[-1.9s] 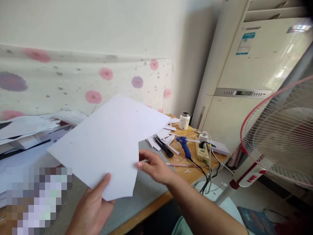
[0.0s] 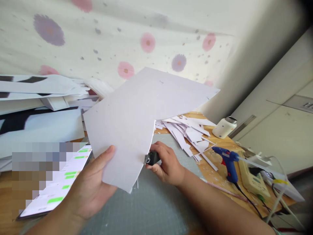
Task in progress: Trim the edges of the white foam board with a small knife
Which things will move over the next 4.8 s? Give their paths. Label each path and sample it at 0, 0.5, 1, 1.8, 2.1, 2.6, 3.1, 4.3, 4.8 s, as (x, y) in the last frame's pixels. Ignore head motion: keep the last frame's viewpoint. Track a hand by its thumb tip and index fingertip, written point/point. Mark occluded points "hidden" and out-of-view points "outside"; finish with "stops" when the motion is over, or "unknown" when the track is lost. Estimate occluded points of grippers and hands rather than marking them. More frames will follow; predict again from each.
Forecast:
white foam board cutout: (139, 112) (139, 112) (142, 113) (147, 114) (148, 113) (150, 116) (148, 113) (150, 116) (151, 114)
black utility knife: (152, 158) (154, 158) (156, 162) (162, 155) (163, 156) (168, 147) (164, 156) (171, 146) (183, 146)
left hand: (118, 147)/(118, 139) (121, 150)/(124, 142) (122, 153)/(127, 146) (123, 155)/(128, 147) (123, 156)/(128, 147) (127, 162)/(125, 150) (126, 159)/(125, 148) (125, 162)/(124, 150) (122, 153)/(124, 145)
right hand: (147, 168)/(145, 152) (148, 171)/(149, 155) (152, 172)/(152, 156) (158, 168)/(156, 153) (159, 169)/(157, 154) (164, 159)/(162, 147) (162, 169)/(159, 154) (166, 158)/(163, 145) (175, 149)/(171, 143)

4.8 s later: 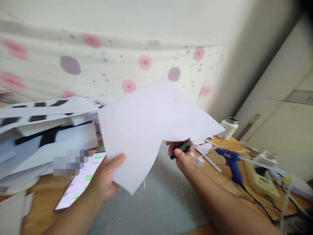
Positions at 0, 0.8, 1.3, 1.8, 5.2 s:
white foam board cutout: (152, 122) (158, 176) (152, 180) (152, 180) (160, 210)
black utility knife: (181, 148) (232, 233) outside outside outside
left hand: (128, 156)/(130, 150) (108, 200)/(113, 193) (65, 221)/(68, 197) outside/(88, 229) outside
right hand: (172, 150)/(170, 146) (222, 205)/(228, 202) (217, 216)/(219, 195) outside outside

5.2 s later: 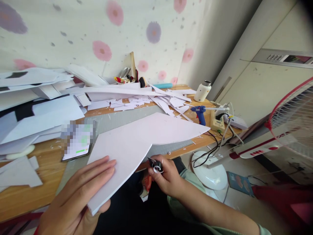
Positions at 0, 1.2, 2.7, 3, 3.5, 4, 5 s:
black utility knife: (156, 166) (159, 169) (140, 185) (140, 184) (142, 193) (144, 179) (148, 176)
left hand: (104, 193)/(113, 173) (122, 188)/(120, 179) (121, 174)/(120, 185) (122, 173)/(122, 180) (123, 173)/(120, 184) (125, 172)/(124, 176) (125, 172)/(125, 176)
right hand: (149, 171)/(149, 166) (152, 174)/(150, 169) (137, 186)/(133, 184) (137, 186)/(133, 185) (139, 197)/(135, 197) (140, 182)/(137, 182) (145, 179)/(142, 181)

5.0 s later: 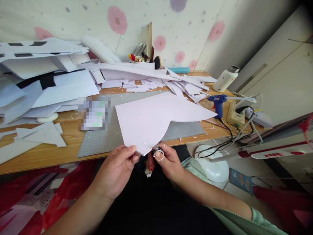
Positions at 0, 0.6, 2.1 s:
black utility knife: (157, 153) (158, 152) (156, 160)
left hand: (137, 146)/(136, 150) (137, 145)/(137, 149) (129, 146)/(127, 153)
right hand: (155, 155)/(151, 157) (155, 154)/(150, 156) (153, 162)/(150, 163)

